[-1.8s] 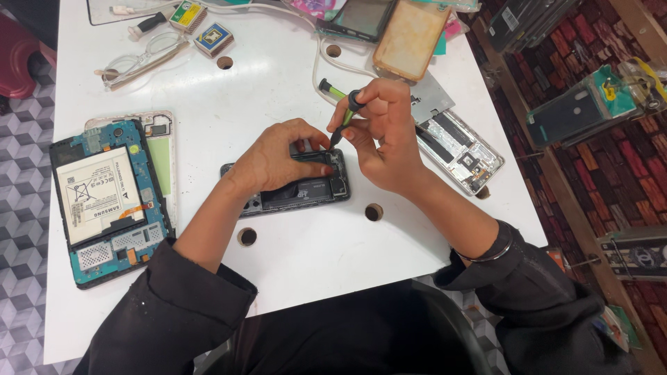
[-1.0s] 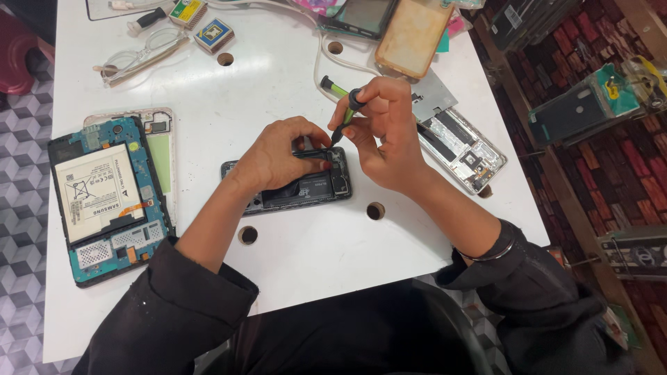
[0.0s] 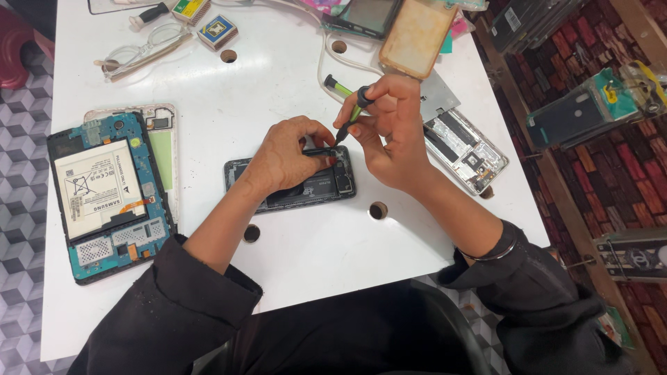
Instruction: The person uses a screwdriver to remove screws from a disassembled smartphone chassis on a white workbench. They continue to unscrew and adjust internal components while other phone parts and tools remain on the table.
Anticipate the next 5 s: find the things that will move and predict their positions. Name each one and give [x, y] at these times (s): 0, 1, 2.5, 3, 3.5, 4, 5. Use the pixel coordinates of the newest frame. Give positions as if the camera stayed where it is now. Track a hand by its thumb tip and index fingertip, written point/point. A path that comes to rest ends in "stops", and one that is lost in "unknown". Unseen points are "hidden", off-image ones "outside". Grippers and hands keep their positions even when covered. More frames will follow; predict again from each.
green and black precision screwdriver: [352, 117] [351, 119] [342, 113] [350, 100] [346, 105] [338, 113] [335, 121]
left hand: [335, 164]/[331, 147] [332, 162]/[326, 152] [351, 200]/[325, 152] [348, 199]/[319, 137] [347, 199]/[325, 139] [346, 201]/[324, 141] [340, 189]/[320, 149]
right hand: [354, 122]/[373, 96] [352, 124]/[370, 100] [344, 132]/[351, 82] [348, 111]/[372, 72] [344, 114]/[367, 79] [338, 125]/[354, 89] [334, 136]/[345, 103]

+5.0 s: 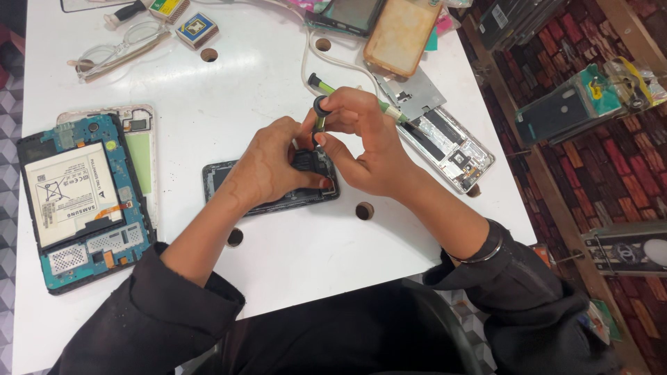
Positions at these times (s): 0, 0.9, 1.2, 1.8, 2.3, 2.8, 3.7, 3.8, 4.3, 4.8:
left hand: [328, 191]/[307, 150] [314, 174]/[306, 150] [317, 178]/[306, 150] [315, 178]/[306, 151] [319, 181]/[307, 151] [325, 196]/[313, 147] [330, 194]/[315, 148] [330, 192]/[315, 149] [329, 187]/[319, 141] [330, 190]/[318, 137]
right hand: [319, 137]/[328, 103] [322, 136]/[330, 103] [322, 135]/[330, 102] [322, 135]/[332, 102] [320, 134]/[330, 98] [318, 136]/[334, 96] [323, 135]/[337, 97] [322, 135]/[331, 100] [316, 135]/[334, 89] [325, 126]/[337, 97]

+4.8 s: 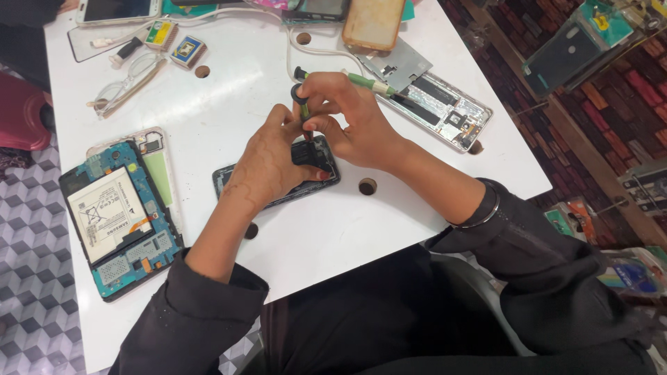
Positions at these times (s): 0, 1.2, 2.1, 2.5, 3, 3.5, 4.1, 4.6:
green and black precision screwdriver: [304, 112] [301, 118] [306, 99] [309, 98] [309, 99] [307, 100] [299, 109] [301, 107]
left hand: [327, 181]/[308, 133] [324, 177]/[304, 146] [306, 149]/[297, 145] [298, 140]/[296, 133] [299, 142]/[299, 135] [297, 143]/[299, 136] [292, 145]/[301, 140] [303, 214]/[300, 140]
right hand: [304, 121]/[304, 90] [296, 140]/[294, 98] [316, 114]/[309, 73] [316, 115]/[312, 71] [317, 115]/[314, 71] [313, 114]/[314, 73] [295, 130]/[294, 81] [297, 130]/[298, 81]

